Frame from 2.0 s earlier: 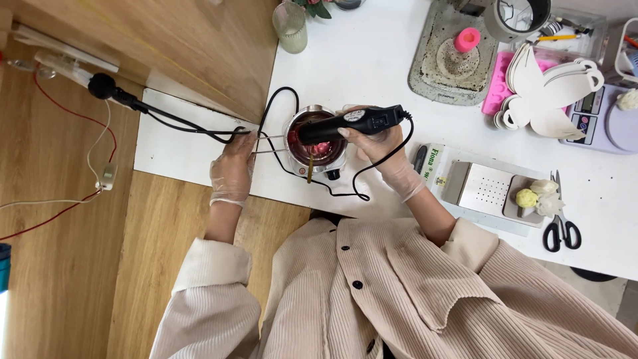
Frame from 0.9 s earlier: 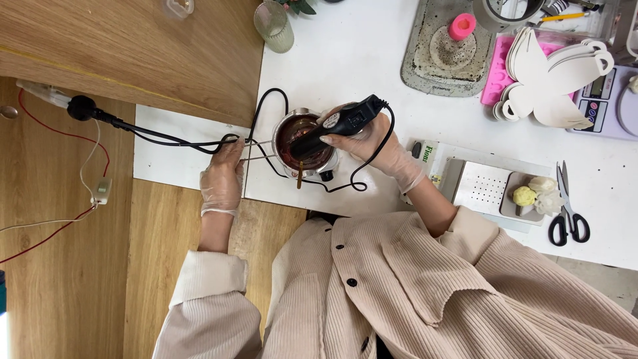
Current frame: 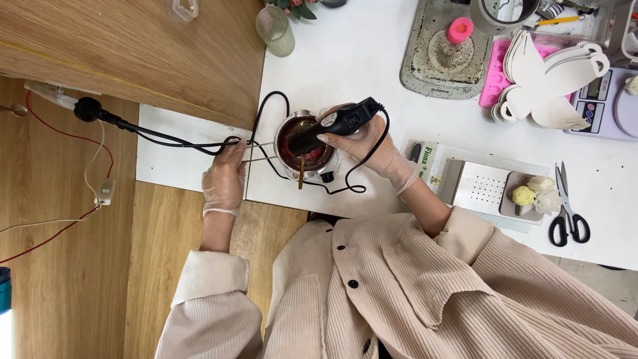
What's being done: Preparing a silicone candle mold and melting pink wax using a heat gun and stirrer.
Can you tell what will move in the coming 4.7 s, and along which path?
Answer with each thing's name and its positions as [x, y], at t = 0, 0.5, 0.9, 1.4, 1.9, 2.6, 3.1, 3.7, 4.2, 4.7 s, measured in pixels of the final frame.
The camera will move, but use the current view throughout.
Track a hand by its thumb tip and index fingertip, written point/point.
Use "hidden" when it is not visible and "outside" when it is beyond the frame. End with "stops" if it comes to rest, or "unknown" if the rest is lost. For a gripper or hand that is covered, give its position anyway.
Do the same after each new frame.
black heat gun: [336, 125] [337, 127] [356, 132] [354, 205] [350, 182] [329, 175] [326, 175] [325, 174] [339, 168] [358, 160]
steel melting pot with wire handle: [304, 145] [305, 144] [305, 142] [305, 145] [313, 144] [317, 145] [317, 145] [317, 146] [312, 149] [296, 154]
left hand: [241, 165]/[245, 140] [241, 166]/[244, 141] [254, 184]/[249, 165] [300, 199]/[298, 196] [319, 193]/[334, 200] [332, 194]/[345, 199] [335, 197]/[347, 199] [333, 194]/[348, 200] [330, 201]/[321, 195] [349, 162]/[345, 155]
right hand: [321, 139]/[326, 119] [321, 142]/[325, 123] [341, 147]/[350, 117] [347, 220]/[353, 195] [341, 194]/[351, 173] [324, 188]/[328, 167] [321, 187]/[322, 165] [321, 187]/[323, 166] [326, 180]/[338, 156] [345, 174]/[368, 147]

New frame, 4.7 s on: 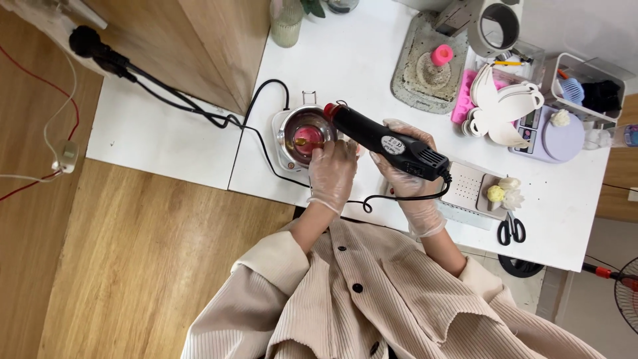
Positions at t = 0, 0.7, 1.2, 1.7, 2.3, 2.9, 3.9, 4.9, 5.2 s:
black heat gun: [386, 142] [364, 150] [341, 155] [327, 166] [315, 169] [307, 164] [308, 163] [310, 174] [366, 103]
left hand: [351, 153]/[348, 146] [315, 183]/[315, 167] [322, 194]/[304, 189] [329, 190]/[336, 197] [324, 194]/[338, 188] [310, 198]/[322, 195] [301, 211]/[306, 211] [335, 190]/[334, 192] [332, 183]/[338, 195]
right hand: [371, 155]/[398, 130] [352, 165]/[368, 138] [335, 171]/[342, 147] [329, 181]/[320, 159] [318, 188]/[304, 167] [312, 176]/[296, 159] [316, 175]/[298, 155] [307, 191]/[302, 158] [339, 118]/[355, 93]

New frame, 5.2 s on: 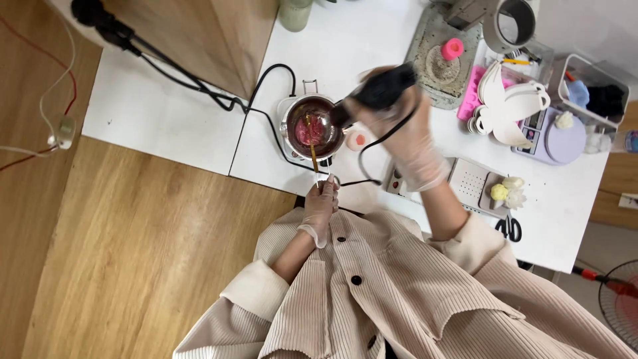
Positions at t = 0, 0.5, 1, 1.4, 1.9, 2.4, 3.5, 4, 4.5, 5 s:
black heat gun: [375, 95] [361, 97] [359, 99] [360, 100] [361, 100] [360, 99] [375, 109] [373, 111] [370, 113] [400, 135]
right hand: [346, 108]/[364, 83] [344, 106]/[358, 92] [341, 110]/[354, 102] [341, 109]/[354, 101] [342, 110]/[355, 100] [342, 110]/[355, 100] [357, 117]/[368, 103] [353, 122]/[365, 104] [351, 125]/[362, 106] [375, 144]/[396, 114]

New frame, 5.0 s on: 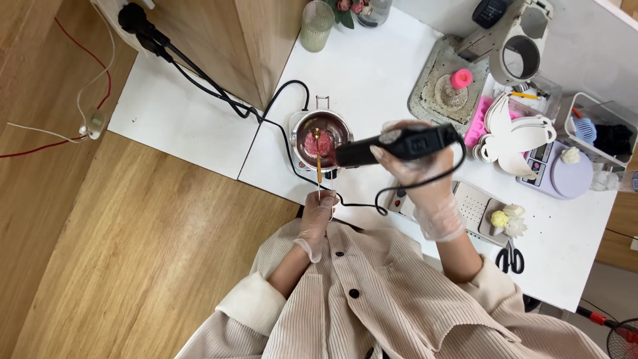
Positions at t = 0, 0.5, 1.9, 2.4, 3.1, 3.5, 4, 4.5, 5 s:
black heat gun: [397, 146] [305, 283] [181, 253] [177, 218] [187, 194] [191, 198] stops
gold stirring spoon: [318, 159] [318, 159] [318, 159] [318, 159] [318, 159] [318, 159] [324, 154] [321, 150] [337, 148]
left hand: [333, 193]/[328, 195] [251, 265]/[285, 247] [189, 252]/[192, 239] [195, 218]/[176, 217] [198, 204]/[166, 208] [281, 194]/[264, 182] [317, 198]/[327, 191] [319, 197]/[321, 194] [318, 193]/[321, 193]
right hand: [374, 155]/[396, 128] [315, 298]/[302, 277] [232, 284]/[222, 240] [341, 211]/[332, 213] [322, 177]/[325, 176] [328, 180]/[344, 177] [326, 191]/[317, 163] [314, 182]/[304, 165] [353, 139]/[344, 145]

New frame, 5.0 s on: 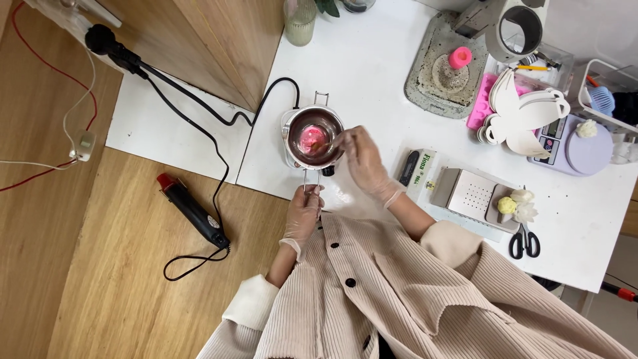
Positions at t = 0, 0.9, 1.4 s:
gold stirring spoon: [327, 146] [328, 131] [325, 135]
right hand: [342, 135]/[335, 141] [343, 127]/[339, 132] [348, 122]/[343, 126]

